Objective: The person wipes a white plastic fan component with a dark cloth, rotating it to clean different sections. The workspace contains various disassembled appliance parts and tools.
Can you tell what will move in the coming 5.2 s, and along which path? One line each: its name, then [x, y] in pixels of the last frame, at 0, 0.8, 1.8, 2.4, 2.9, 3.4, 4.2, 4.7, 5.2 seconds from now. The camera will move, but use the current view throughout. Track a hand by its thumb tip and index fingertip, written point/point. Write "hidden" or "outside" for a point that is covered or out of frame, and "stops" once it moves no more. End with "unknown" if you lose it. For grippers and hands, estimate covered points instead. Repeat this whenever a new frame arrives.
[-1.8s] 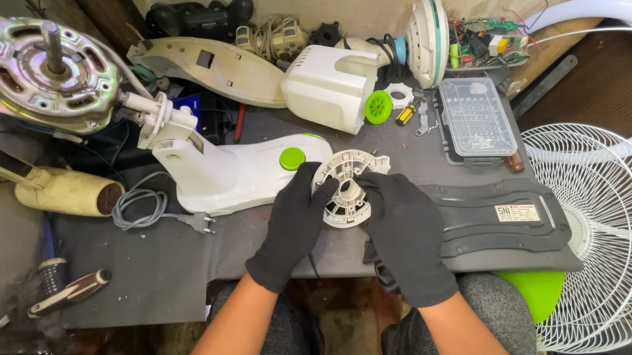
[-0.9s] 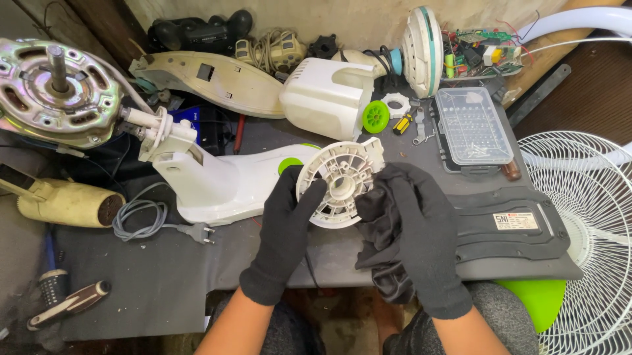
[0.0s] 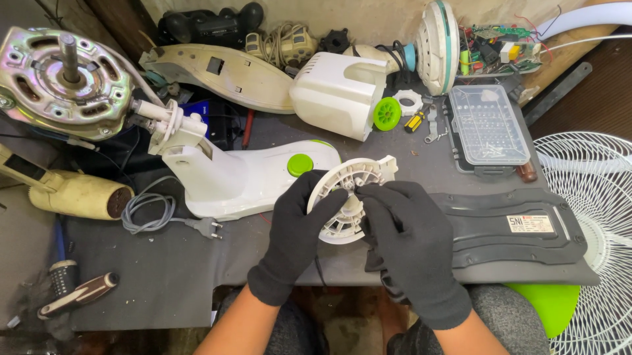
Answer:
dark cleaning cloth: [376, 247] [378, 251] [378, 256] [368, 240] [391, 241] [369, 242] [394, 202] [399, 237] [411, 241]
left hand: [341, 194]/[344, 188] [347, 199]/[351, 195] [344, 197]/[345, 195] [341, 195]/[339, 199] [333, 190]/[327, 199] [337, 196]/[334, 203] [348, 208]/[344, 212] [331, 191]/[322, 204] [321, 185]/[318, 184]
right hand: [372, 200]/[365, 189] [379, 197]/[373, 191] [369, 201]/[368, 194] [372, 211]/[364, 196] [403, 195]/[400, 184] [371, 206]/[361, 191] [375, 209]/[370, 212] [422, 177]/[406, 169] [429, 164]/[419, 155]

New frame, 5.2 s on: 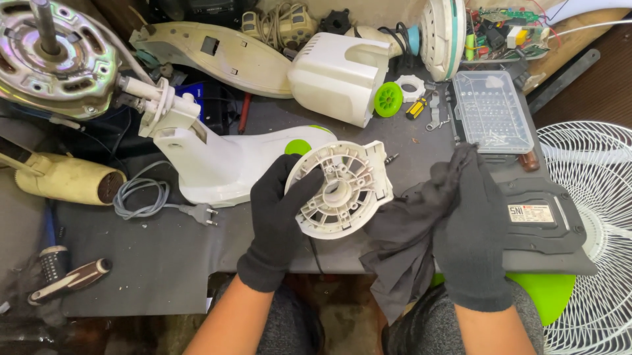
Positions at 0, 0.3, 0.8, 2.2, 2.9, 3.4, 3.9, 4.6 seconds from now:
round white plastic fan motor cover: [336, 190] [341, 184] [328, 176] [330, 162] [334, 174] [327, 177] [318, 176] [321, 181]
dark cleaning cloth: [409, 233] [402, 240] [407, 183] [399, 193] [386, 196] [373, 206] [362, 209] [363, 212]
left hand: [317, 175]/[314, 175] [327, 169]/[322, 172] [309, 164]/[313, 162] [323, 165]/[312, 147] [328, 176]/[324, 159] [319, 177]/[319, 163] [306, 173]/[308, 160] [302, 186]/[311, 179]
right hand: [429, 154]/[419, 145] [434, 147]/[422, 139] [444, 101]/[456, 94] [420, 171]/[402, 150] [384, 177]/[382, 158] [362, 188]/[365, 176] [379, 192]/[367, 173] [370, 206]/[365, 178]

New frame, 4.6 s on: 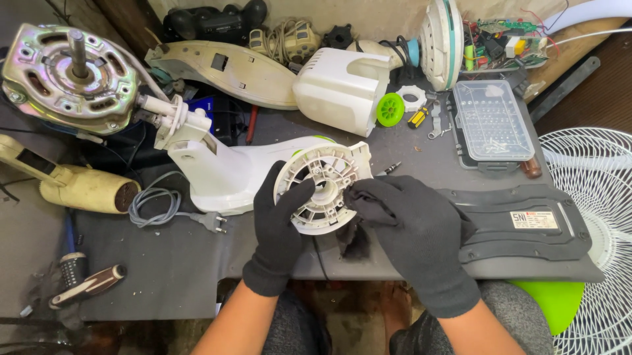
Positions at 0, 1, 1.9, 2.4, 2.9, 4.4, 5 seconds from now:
round white plastic fan motor cover: [321, 188] [312, 189] [323, 196] [332, 200] [323, 202] [325, 199] [324, 205]
dark cleaning cloth: [360, 217] [352, 221] [366, 221] [374, 223] [364, 225] [373, 224] [371, 233]
left hand: [303, 193]/[311, 186] [302, 194]/[301, 184] [313, 194]/[315, 191] [327, 196]/[320, 193] [311, 199]/[319, 193] [315, 194]/[321, 198] [310, 206]/[314, 195]
right hand: [368, 211]/[361, 184] [350, 208]/[348, 186] [374, 214]/[365, 188] [372, 211]/[366, 188] [366, 204]/[360, 192] [382, 209]/[371, 179] [394, 221]/[359, 193]

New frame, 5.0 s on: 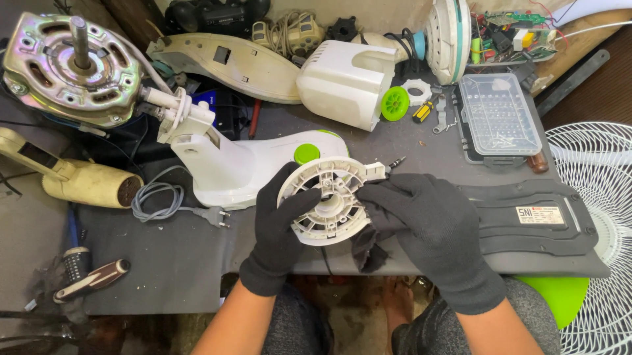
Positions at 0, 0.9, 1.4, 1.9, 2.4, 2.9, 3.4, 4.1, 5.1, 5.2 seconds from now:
round white plastic fan motor cover: [327, 200] [334, 197] [326, 196] [335, 203] [339, 205] [333, 203] stops
dark cleaning cloth: [375, 229] [374, 228] [372, 230] [386, 224] [398, 217] [379, 224] [375, 226] [377, 225] [369, 233] [370, 232]
left hand: [313, 201]/[317, 190] [327, 191]/[321, 189] [311, 196]/[317, 188] [318, 202]/[323, 194] [333, 198]/[334, 187] [322, 204]/[326, 195] [328, 200]/[327, 190] [331, 200]/[333, 189] [324, 202]/[325, 192] [327, 201]/[328, 193]
right hand: [399, 217]/[363, 189] [396, 203]/[383, 174] [398, 210]/[369, 179] [398, 192]/[385, 177] [421, 192]/[425, 185] [373, 192]/[370, 176] [378, 202]/[368, 183] [378, 215]/[371, 186] [394, 220]/[366, 184] [387, 209]/[370, 185]

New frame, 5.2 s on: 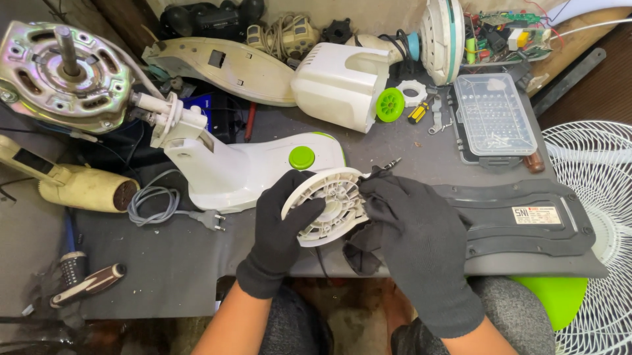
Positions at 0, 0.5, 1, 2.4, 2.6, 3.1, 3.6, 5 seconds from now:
round white plastic fan motor cover: [328, 206] [331, 209] [332, 209] [331, 209] [335, 212] [345, 214] [337, 213] [337, 219]
dark cleaning cloth: [367, 233] [402, 215] [402, 214] [371, 211] [367, 223] [397, 224] [368, 227] [373, 232]
left hand: [324, 202]/[325, 193] [313, 208]/[317, 200] [316, 211]/[320, 202] [329, 202]/[329, 193] [334, 205]/[333, 201] [341, 205]/[342, 202] [339, 205]/[338, 204] [341, 208]/[338, 211]
right hand: [385, 209]/[367, 185] [421, 187]/[410, 167] [407, 199]/[399, 175] [367, 207]/[359, 179] [374, 212]/[368, 188] [409, 200]/[398, 183] [385, 206]/[367, 183] [371, 208]/[358, 189]

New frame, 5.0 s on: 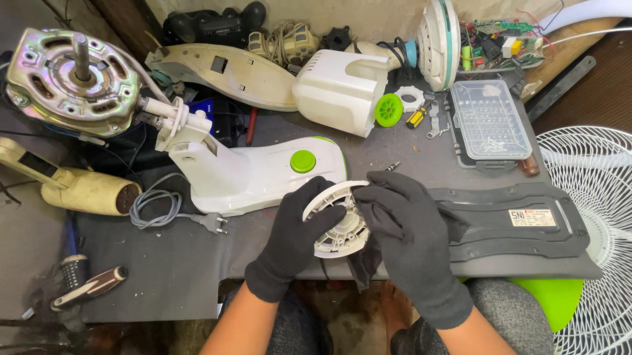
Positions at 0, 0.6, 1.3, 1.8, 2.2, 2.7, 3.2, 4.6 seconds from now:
round white plastic fan motor cover: [338, 219] [348, 214] [351, 214] [349, 231] [352, 228] [344, 221] [343, 212] [328, 185]
dark cleaning cloth: [373, 232] [401, 230] [387, 231] [377, 225] [379, 228] [373, 227] [375, 230] [372, 216]
left hand: [343, 208]/[339, 211] [343, 202]/[342, 198] [316, 205]/[317, 177] [346, 194]/[335, 219] [363, 203]/[353, 217] [346, 191]/[345, 205] [338, 185]/[340, 198] [319, 179]/[319, 184]
right hand: [371, 208]/[359, 189] [432, 192]/[425, 173] [386, 206]/[390, 191] [370, 202]/[372, 189] [380, 204]/[376, 191] [370, 208]/[371, 191] [364, 207]/[369, 185] [376, 192]/[376, 201]

